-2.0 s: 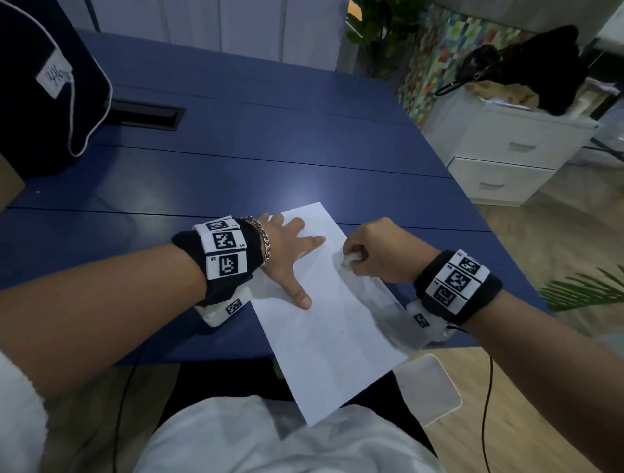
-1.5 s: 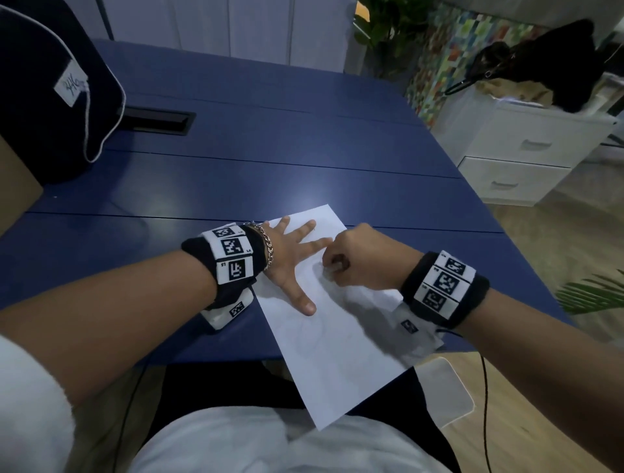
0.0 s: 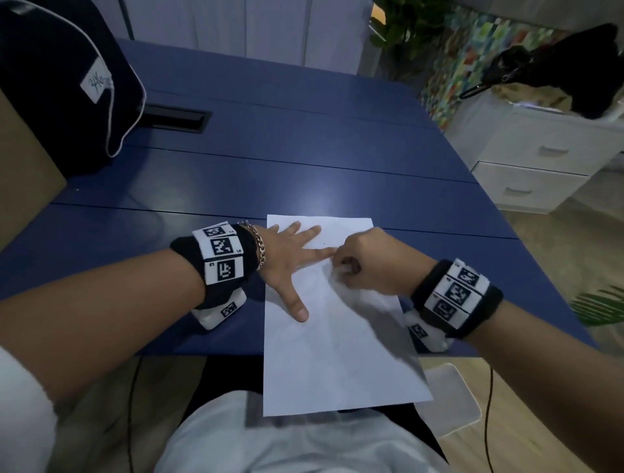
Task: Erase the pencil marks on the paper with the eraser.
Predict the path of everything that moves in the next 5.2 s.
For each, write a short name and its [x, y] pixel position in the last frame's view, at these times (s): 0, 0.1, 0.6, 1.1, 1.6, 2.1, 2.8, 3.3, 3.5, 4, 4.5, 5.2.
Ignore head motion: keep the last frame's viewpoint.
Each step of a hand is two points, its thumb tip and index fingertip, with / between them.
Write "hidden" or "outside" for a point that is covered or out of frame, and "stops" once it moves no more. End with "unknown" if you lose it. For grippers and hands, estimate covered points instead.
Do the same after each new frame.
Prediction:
white sheet of paper: [333, 307] [333, 307] [333, 307] [333, 307] [333, 307] [341, 306] [355, 287] stops
small white eraser: [343, 268] [342, 264] [329, 294] [350, 281] [358, 278] [376, 256] [335, 279] [330, 279] [338, 273] [335, 254] [321, 276] [339, 256]
left hand: [303, 320]/[334, 244] [302, 324]/[333, 245] [304, 324]/[332, 243] [305, 325]/[332, 246] [310, 323]/[333, 244] [297, 310]/[323, 221] [310, 305]/[332, 242] [311, 306]/[331, 239] [311, 306]/[330, 237] [310, 306]/[322, 230] [311, 306]/[323, 232] [310, 307]/[329, 236]
right hand: [348, 273]/[347, 280] [347, 267]/[346, 274] [336, 303]/[342, 303] [356, 285]/[364, 289] [363, 282]/[368, 287] [376, 257]/[374, 252] [337, 279]/[338, 283] [334, 282]/[339, 286] [341, 277]/[345, 284] [336, 259]/[339, 262] [329, 281]/[322, 280] [344, 262]/[334, 259]

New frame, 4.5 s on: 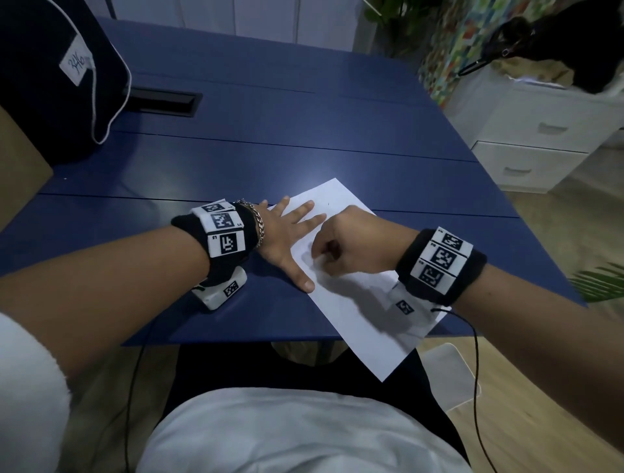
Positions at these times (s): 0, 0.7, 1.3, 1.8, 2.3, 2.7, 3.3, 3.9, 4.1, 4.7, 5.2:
small white eraser: [321, 260] [339, 240] [340, 236] [336, 272] [345, 258] [331, 238] [308, 265] [314, 259] [315, 253] [328, 250] [329, 282]
left hand: [311, 291]/[321, 215] [310, 291]/[327, 220] [309, 293]/[327, 219] [311, 293]/[328, 219] [312, 293]/[328, 219] [306, 288]/[305, 218] [306, 289]/[307, 219] [304, 290]/[306, 219] [304, 290]/[306, 218] [308, 291]/[327, 225] [305, 290]/[322, 228]
right hand: [328, 265]/[322, 264] [343, 245]/[333, 243] [343, 243]/[331, 239] [342, 275]/[336, 274] [348, 265]/[348, 267] [335, 244]/[330, 241] [317, 272]/[315, 277] [320, 266]/[313, 264] [318, 262]/[308, 256] [335, 256]/[333, 259] [335, 288]/[337, 288]

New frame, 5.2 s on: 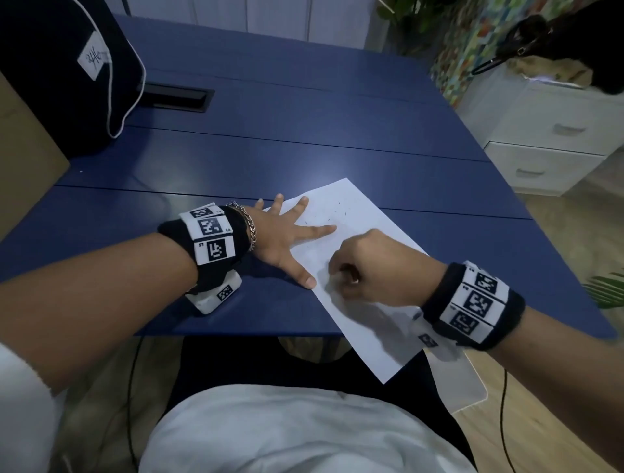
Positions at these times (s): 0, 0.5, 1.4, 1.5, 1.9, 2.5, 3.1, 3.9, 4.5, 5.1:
white sheet of paper: [362, 271] [362, 271] [346, 283] [348, 278] [349, 265] [347, 263] stops
small white eraser: [338, 279] [327, 246] [410, 320] [403, 318] [394, 287] [340, 262] [345, 257] [330, 269] [348, 252] [342, 254]
left hand: [314, 287]/[332, 225] [313, 288]/[325, 218] [299, 309]/[317, 241] [303, 307]/[320, 237] [314, 283]/[328, 226] [307, 277]/[331, 236] [306, 269]/[335, 227] [304, 270]/[333, 227] [306, 270]/[335, 227] [317, 297]/[320, 222]
right hand: [344, 285]/[346, 285] [333, 252]/[328, 252] [407, 326]/[404, 326] [404, 322]/[408, 328] [387, 285]/[390, 289] [346, 262]/[348, 271] [348, 259]/[345, 262] [336, 273]/[338, 280] [351, 256]/[347, 257] [347, 256]/[343, 256]

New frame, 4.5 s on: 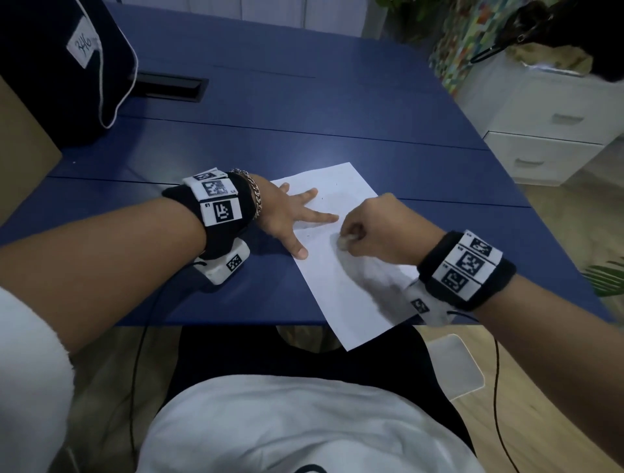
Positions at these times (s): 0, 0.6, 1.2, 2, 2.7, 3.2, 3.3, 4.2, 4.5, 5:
small white eraser: [346, 241] [340, 242] [330, 255] [343, 262] [349, 257] [354, 248] [346, 267] [350, 251] [350, 246] [374, 254]
left hand: [304, 259]/[333, 216] [315, 286]/[317, 212] [316, 290]/[318, 214] [318, 291]/[331, 220] [323, 298]/[344, 224] [322, 299]/[345, 223] [321, 300]/[344, 223] [321, 300]/[344, 223] [321, 300]/[345, 223] [323, 299]/[334, 226]
right hand: [349, 244]/[345, 246] [345, 244]/[341, 245] [336, 256]/[339, 264] [350, 263]/[352, 272] [354, 258]/[365, 267] [360, 252]/[362, 260] [353, 271]/[355, 279] [358, 254]/[368, 262] [355, 247]/[369, 251] [381, 257]/[382, 266]

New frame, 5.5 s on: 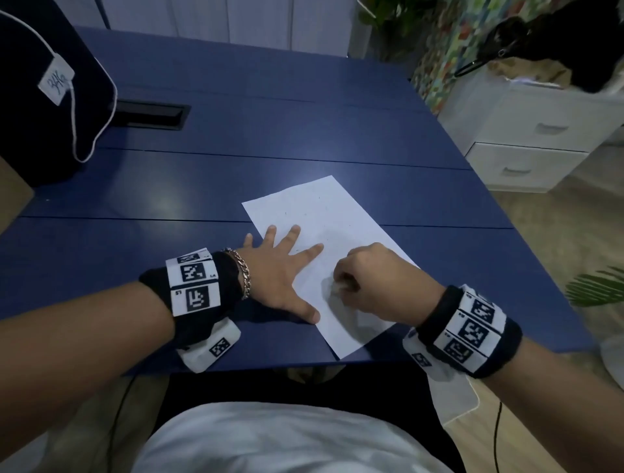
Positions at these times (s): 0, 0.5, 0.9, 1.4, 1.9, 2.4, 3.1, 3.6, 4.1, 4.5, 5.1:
white sheet of paper: [334, 259] [334, 260] [341, 265] [341, 264] [341, 264] [341, 264] [340, 268] [335, 287] [332, 285] stops
small white eraser: [341, 287] [332, 297] [335, 285] [319, 270] [310, 283] [338, 274] [400, 310] [372, 270] [363, 268] [365, 261] [385, 258]
left hand: [319, 321]/[320, 244] [319, 322]/[321, 247] [308, 324]/[311, 245] [313, 331]/[311, 244] [313, 333]/[312, 244] [312, 332]/[313, 242] [329, 294]/[338, 235] [344, 309]/[356, 234] [343, 315]/[354, 236] [344, 316]/[354, 237] [329, 317]/[355, 230]
right hand: [344, 287]/[351, 291] [336, 302]/[338, 305] [336, 289]/[336, 288] [327, 276]/[326, 279] [320, 284]/[320, 290] [342, 274]/[337, 275] [405, 310]/[398, 316] [378, 275]/[370, 271] [368, 271]/[360, 269] [369, 265]/[362, 262] [384, 259]/[383, 256]

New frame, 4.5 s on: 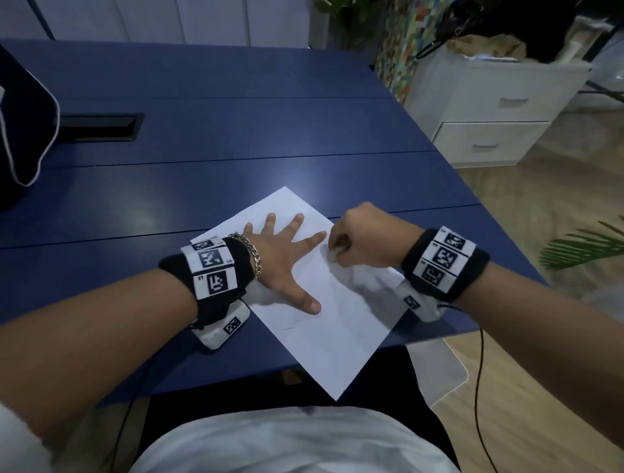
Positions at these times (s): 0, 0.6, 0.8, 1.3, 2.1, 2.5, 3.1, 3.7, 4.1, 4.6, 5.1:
white sheet of paper: [305, 283] [302, 286] [299, 287] [299, 288] [299, 288] [299, 288] [298, 294] [296, 298] [296, 298] [292, 281] [291, 281]
small white eraser: [335, 255] [354, 249] [349, 261] [325, 272] [331, 258] [328, 259] [367, 288] [335, 276] [331, 284] [343, 264] [340, 259]
left hand: [319, 313]/[323, 231] [304, 315]/[323, 224] [305, 313]/[318, 232] [304, 320]/[318, 233] [301, 325]/[318, 233] [301, 323]/[317, 233] [310, 320]/[307, 236] [321, 328]/[322, 240] [322, 330]/[323, 240] [295, 311]/[324, 234] [307, 330]/[327, 239]
right hand: [339, 258]/[333, 256] [353, 250]/[353, 247] [349, 262]/[347, 261] [333, 275]/[320, 275] [339, 258]/[347, 263] [336, 262]/[340, 268] [372, 291]/[366, 291] [339, 278]/[335, 279] [337, 287]/[334, 289] [350, 266]/[340, 266] [344, 264]/[337, 265]

